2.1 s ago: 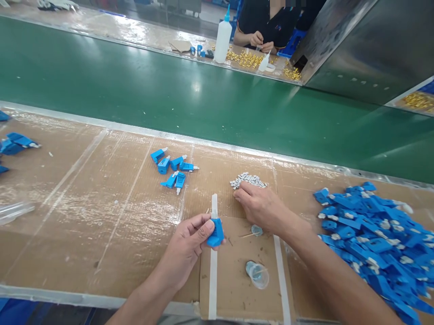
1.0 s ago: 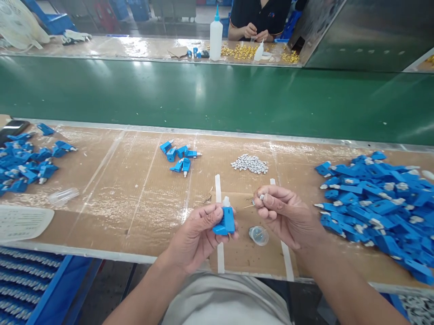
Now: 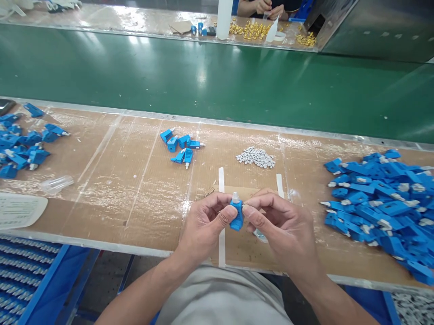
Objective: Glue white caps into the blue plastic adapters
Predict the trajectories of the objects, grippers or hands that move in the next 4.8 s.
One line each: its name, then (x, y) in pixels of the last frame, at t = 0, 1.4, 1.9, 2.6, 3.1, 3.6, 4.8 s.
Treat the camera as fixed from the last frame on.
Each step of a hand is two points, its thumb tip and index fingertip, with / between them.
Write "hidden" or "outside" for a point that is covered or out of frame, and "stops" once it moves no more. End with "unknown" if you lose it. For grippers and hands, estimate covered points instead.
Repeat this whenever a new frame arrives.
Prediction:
blue plastic adapter: (236, 215) (243, 224) (163, 157) (147, 142) stops
blue plastic adapter: (333, 165) (333, 165) (333, 165) (312, 164) (307, 184) (233, 185) (203, 203)
left hand: (237, 207)/(241, 208) (243, 212)/(246, 222) (172, 153)/(174, 158) (242, 195)/(245, 191) (285, 202)/(279, 177) (234, 184)/(241, 185) (216, 203)/(216, 201)
right hand: (245, 208)/(243, 213) (252, 218)/(243, 207) (315, 199)/(292, 185) (308, 168)/(305, 163) (338, 177)/(313, 172) (287, 207)/(279, 206) (279, 221)/(274, 220)

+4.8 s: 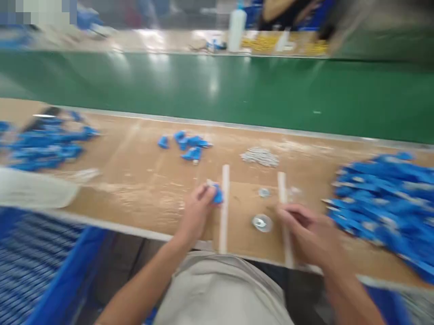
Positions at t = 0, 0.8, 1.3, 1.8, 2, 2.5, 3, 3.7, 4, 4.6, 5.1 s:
blue plastic adapter: (216, 193) (228, 192) (228, 193) (257, 208) (268, 216) (273, 220) (272, 220) (264, 218) (251, 209) (237, 193) (243, 191)
thin wooden glue stick: hidden hidden hidden (290, 220) (305, 216) (288, 212) (284, 212) (287, 222) (286, 197) hidden hidden
left hand: (228, 190)/(228, 192) (227, 186)/(230, 187) (227, 187)/(231, 187) (256, 203)/(263, 207) (267, 208)/(274, 215) (274, 211)/(281, 221) (273, 211)/(283, 223) (265, 211)/(274, 217) (251, 203)/(258, 208) (237, 190)/(246, 194) (242, 188)/(252, 191)
right hand: (288, 215)/(284, 216) (273, 221)/(266, 214) (277, 221)/(272, 223) (302, 214)/(298, 218) (319, 213)/(316, 213) (302, 213)/(300, 212) (294, 213)/(291, 212) (297, 222)/(293, 221) (291, 198)/(288, 197) (278, 166)/(275, 170) (278, 172)/(278, 177)

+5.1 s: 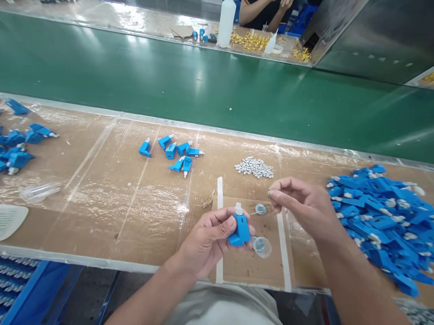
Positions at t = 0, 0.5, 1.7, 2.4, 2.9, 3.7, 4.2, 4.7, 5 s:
blue plastic adapter: (240, 228) (254, 234) (260, 240) (230, 221) (159, 143) (161, 163) stops
blue plastic adapter: hidden hidden hidden hidden hidden (339, 198) (240, 221) (237, 229) (247, 240)
small white cap: (269, 193) (265, 225) hidden hidden hidden hidden hidden hidden hidden
left hand: (236, 218)/(247, 220) (255, 226)/(264, 221) (267, 233)/(270, 240) (223, 205)/(224, 207) (163, 133)/(163, 142) (295, 234)/(286, 208) (244, 216)/(243, 205) (240, 225)/(244, 215) (248, 232)/(254, 237)
right hand: (271, 192)/(270, 196) (270, 225)/(265, 231) (272, 238)/(257, 215) (286, 244)/(263, 214) (320, 195)/(308, 193) (329, 200)/(346, 181) (278, 240)/(272, 232) (270, 248)/(261, 243) (289, 244)/(285, 246)

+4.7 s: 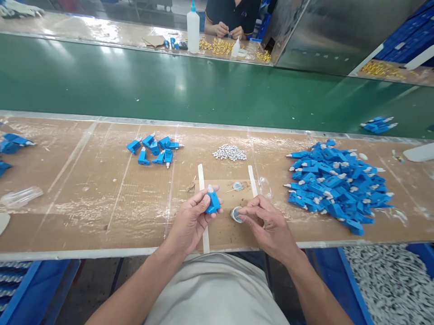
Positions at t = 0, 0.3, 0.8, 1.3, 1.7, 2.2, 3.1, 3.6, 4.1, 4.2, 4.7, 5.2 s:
blue plastic adapter: (213, 201) (220, 207) (231, 216) (229, 215) (227, 216) (209, 203) (199, 189) (214, 192) (222, 203) (224, 207) (225, 210) (231, 208)
thin wooden glue stick: hidden (248, 208) (242, 208) (238, 206) (237, 209) (248, 199) hidden hidden hidden hidden hidden hidden
small white cap: hidden hidden hidden hidden hidden hidden hidden (228, 185) (235, 194) (234, 196) (233, 203) hidden
left hand: (213, 195)/(219, 190) (219, 199)/(226, 205) (231, 206)/(239, 214) (231, 207)/(238, 215) (230, 207)/(236, 216) (208, 195)/(211, 200) (198, 181)/(202, 186) (213, 184)/(220, 190) (223, 192)/(228, 204) (224, 196)/(229, 205) (226, 201)/(229, 208) (231, 196)/(237, 202)
right hand: (243, 215)/(237, 212) (255, 206)/(253, 209) (256, 209)/(254, 210) (249, 207)/(246, 208) (248, 210)/(245, 210) (252, 198)/(248, 194) (215, 158)/(216, 163) (228, 182)/(229, 190) (238, 193)/(235, 197) (238, 197)/(236, 199) (243, 202)/(235, 204) (251, 201)/(236, 191)

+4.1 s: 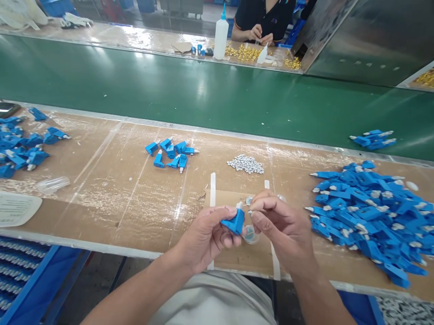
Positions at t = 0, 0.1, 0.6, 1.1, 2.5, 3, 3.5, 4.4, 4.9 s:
blue plastic adapter: (235, 221) (236, 226) (235, 228) (246, 229) (168, 128) hidden hidden hidden hidden
small white cap: (250, 213) (248, 216) (246, 222) hidden hidden hidden hidden hidden hidden
bunch of blue plastic adapters: (374, 140) (374, 140) (374, 140) (374, 140) (374, 140) (339, 102) (338, 109) (433, 103) (412, 123)
left hand: (236, 208)/(241, 224) (237, 213)/(242, 225) (238, 218)/(242, 227) (246, 216)/(251, 224) (174, 144)/(174, 141) (164, 138)/(159, 133) (270, 112)/(274, 100) (351, 146)/(340, 129) (360, 130)/(350, 144)
right hand: (253, 213)/(249, 216) (253, 217)/(250, 219) (257, 223)/(248, 224) (268, 225)/(251, 209) (285, 159)/(282, 162) (306, 119)/(315, 117) (306, 118)/(310, 118) (338, 144)/(332, 148) (334, 147)/(325, 146)

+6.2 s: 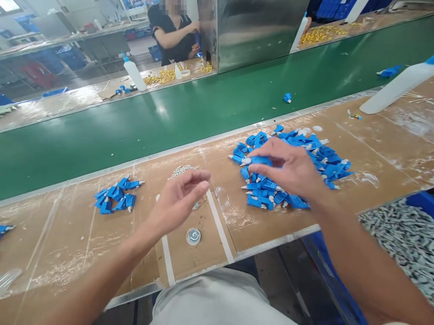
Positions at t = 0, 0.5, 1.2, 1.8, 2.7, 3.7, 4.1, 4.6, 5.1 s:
blue plastic adapter: (259, 162) (190, 216) (156, 227) (156, 229) (174, 239) (172, 244) (168, 242) (143, 237) (148, 234)
thin wooden glue stick: hidden hidden hidden hidden (174, 231) (172, 234) (187, 236) (179, 206) hidden
left hand: (211, 185)/(212, 176) (191, 223)/(192, 206) (152, 222)/(164, 219) (152, 224)/(164, 221) (170, 232)/(184, 227) (170, 235)/(184, 232) (165, 235)/(177, 230) (139, 238)/(154, 226) (144, 228)/(156, 225)
right hand: (248, 165)/(246, 159) (189, 220)/(184, 207) (191, 239)/(196, 243) (194, 248)/(184, 252) (182, 227)/(176, 229) (182, 234)/(171, 235) (193, 232)/(188, 233) (180, 199)/(179, 201) (169, 183)/(172, 186)

